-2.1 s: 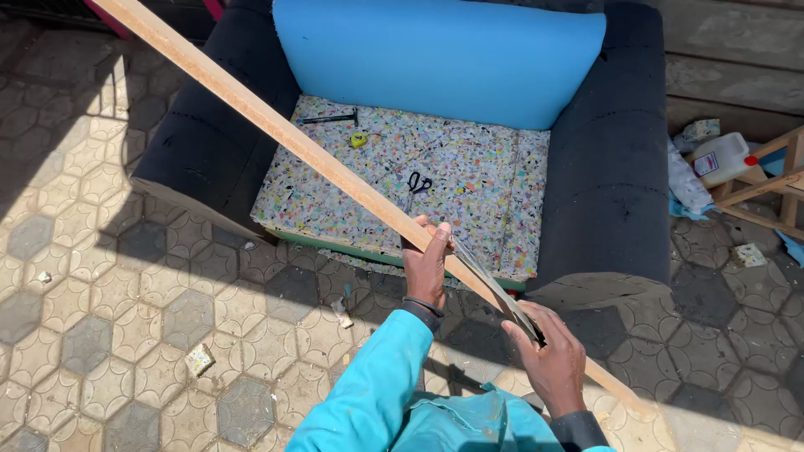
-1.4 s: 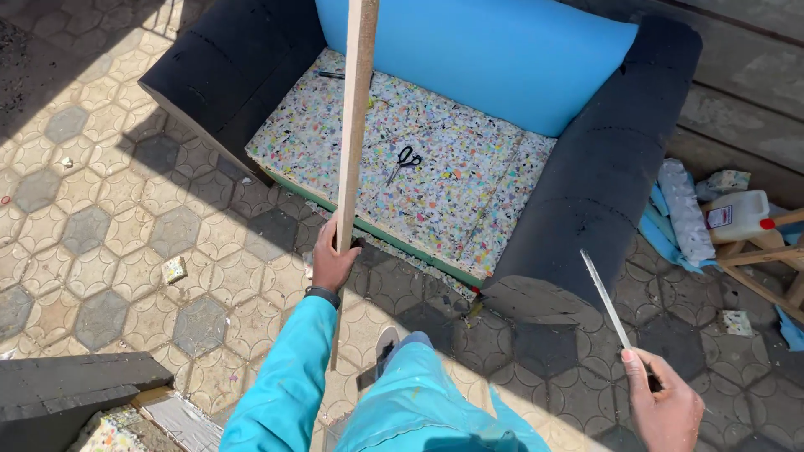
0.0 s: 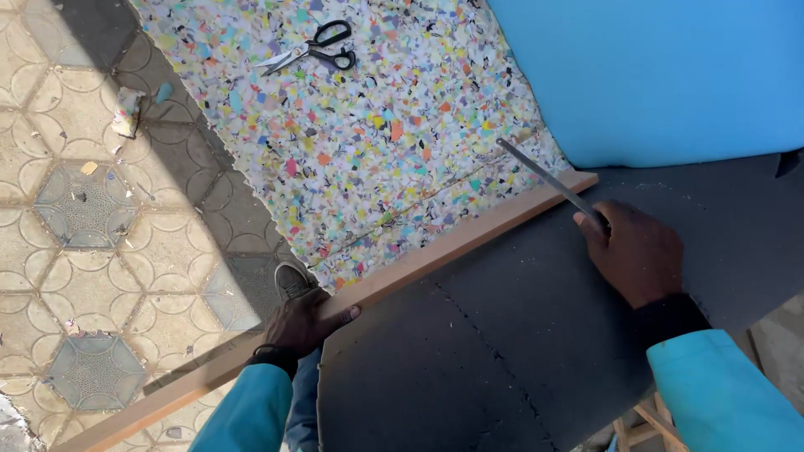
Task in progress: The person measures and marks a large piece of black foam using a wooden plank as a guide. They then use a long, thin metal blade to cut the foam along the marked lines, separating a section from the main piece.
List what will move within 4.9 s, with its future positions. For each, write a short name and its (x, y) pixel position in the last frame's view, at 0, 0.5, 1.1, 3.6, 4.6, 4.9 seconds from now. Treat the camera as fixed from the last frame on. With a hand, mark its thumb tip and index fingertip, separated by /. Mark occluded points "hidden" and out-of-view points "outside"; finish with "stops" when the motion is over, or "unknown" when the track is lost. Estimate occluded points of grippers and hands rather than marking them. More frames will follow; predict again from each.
long wooden plank: (339, 305) (367, 305) (388, 302) (373, 329) (402, 328) (390, 326)
long thin metal blade: (553, 182) (502, 204) (511, 206) hidden (398, 283) (457, 238)
left hand: (356, 310)/(332, 310) (372, 314)/(357, 304) (388, 307)/(378, 301) (395, 307)/(397, 294) (402, 294)/(405, 297) (397, 309)/(391, 305)
right hand: (581, 217)/(594, 218) (527, 206)/(529, 201) (536, 203)/(544, 201) unknown

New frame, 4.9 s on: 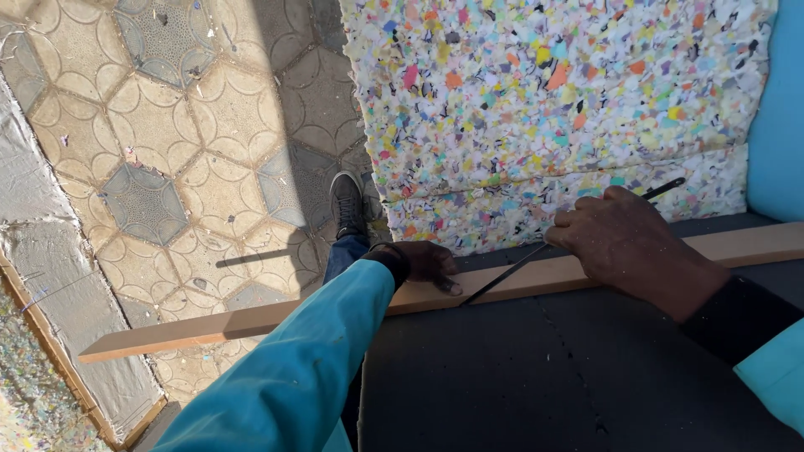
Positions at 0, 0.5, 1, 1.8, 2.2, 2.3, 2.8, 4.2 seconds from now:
long thin metal blade: (572, 241) outside outside outside (799, 157) outside outside (720, 186)
left hand: (454, 278)/(447, 269) (450, 289)/(449, 272) (455, 288)/(454, 269) (461, 288)/(459, 274) (461, 289)/(460, 274) (461, 289)/(460, 274) (465, 288)/(462, 274) (469, 288)/(469, 270)
right hand: (572, 238)/(553, 240) outside outside outside (800, 138)/(788, 168) outside outside (691, 208)/(701, 222)

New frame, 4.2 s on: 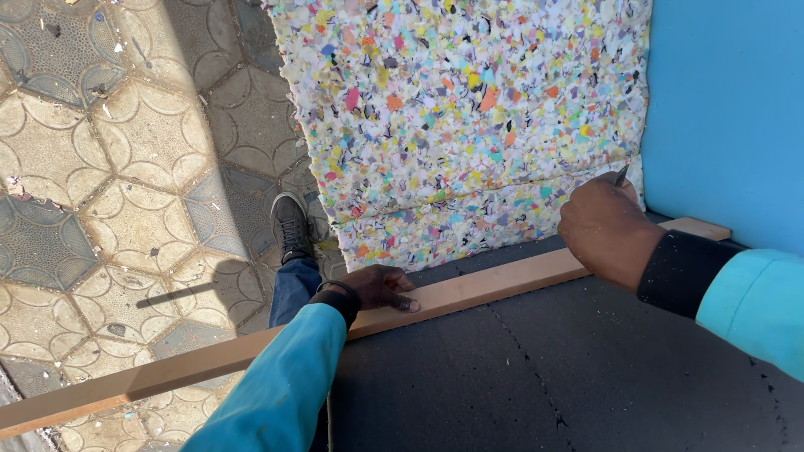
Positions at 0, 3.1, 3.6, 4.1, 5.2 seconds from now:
long wooden plank: (389, 314) (369, 107) stops
long thin metal blade: (613, 198) hidden hidden hidden (602, 222)
left hand: (414, 305)/(412, 287) (515, 382)/(437, 386) unknown

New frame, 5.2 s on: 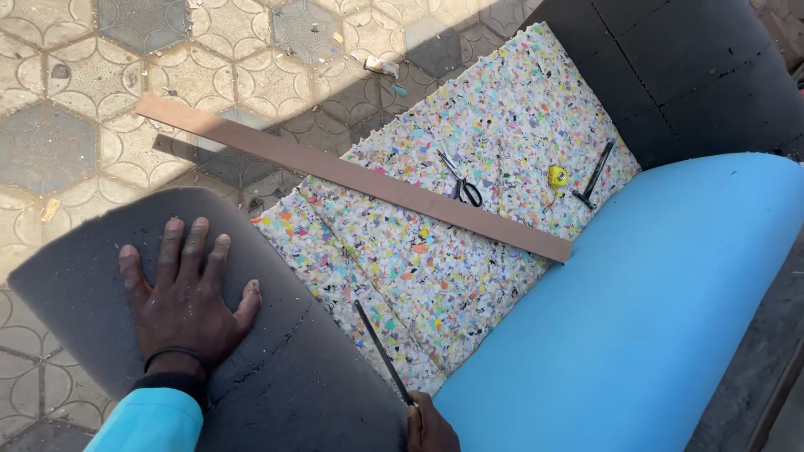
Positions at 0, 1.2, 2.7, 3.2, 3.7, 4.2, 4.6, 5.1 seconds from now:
long thin metal blade: (389, 364) (375, 318) (247, 218) (224, 204) (279, 240) (298, 269) (284, 259) (313, 290)
left hand: (252, 288)/(219, 239) (279, 316)/(210, 275) (265, 335)/(206, 295) (266, 333)/(208, 294) (267, 333)/(207, 293) stops
right hand: (400, 391)/(400, 373) (398, 360)/(391, 366) (284, 244)/(266, 224) (262, 222)/(236, 205) (292, 239)/(265, 228) (311, 270)/(290, 256) (290, 263)/(266, 251) (319, 292)/(300, 278)

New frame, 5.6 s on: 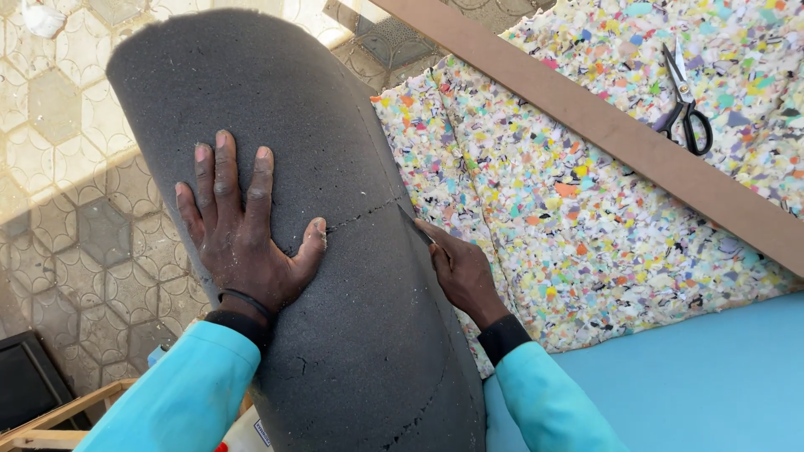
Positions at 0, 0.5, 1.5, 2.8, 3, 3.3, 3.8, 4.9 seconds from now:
long thin metal blade: (425, 236) (439, 263) (465, 313) (504, 365) (507, 365) (522, 376) (525, 380) (557, 396)
right hand: (435, 243)/(420, 219) (449, 277)/(435, 251) (475, 324)/(458, 300) (518, 371)/(493, 349) (524, 375)/(496, 353) (547, 387)/(517, 364) (536, 383)/(517, 375) (548, 397)/(534, 388)

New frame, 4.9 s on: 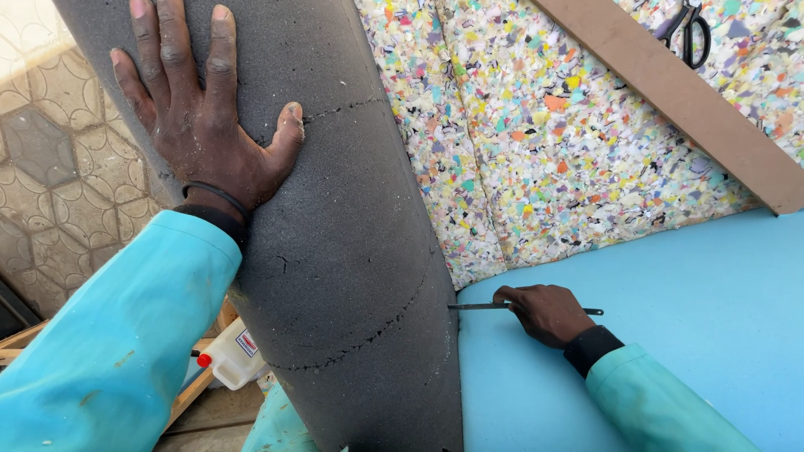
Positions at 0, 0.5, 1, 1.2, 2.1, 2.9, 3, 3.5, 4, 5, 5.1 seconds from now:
long thin metal blade: (525, 308) (538, 309) (525, 302) (531, 295) (486, 285) (500, 254) (498, 258) (536, 248) (492, 220) (325, 114) (330, 110)
left hand: (300, 109)/(230, 16) (300, 108)/(228, 15) (298, 109)/(227, 15) (300, 110)/(228, 16) (303, 111)/(228, 14) (301, 110)/(229, 25) (300, 110)/(230, 29) (324, 109)/(238, 11) (328, 87)/(236, 3) (323, 182)/(272, 151) (317, 180)/(269, 154)
right hand: (517, 308)/(504, 302) (528, 306)/(517, 305) (513, 300)/(500, 304) (519, 293)/(504, 299) (465, 285)/(475, 295) (500, 245)/(498, 256) (493, 251)/(493, 263) (528, 250)/(522, 257) unknown

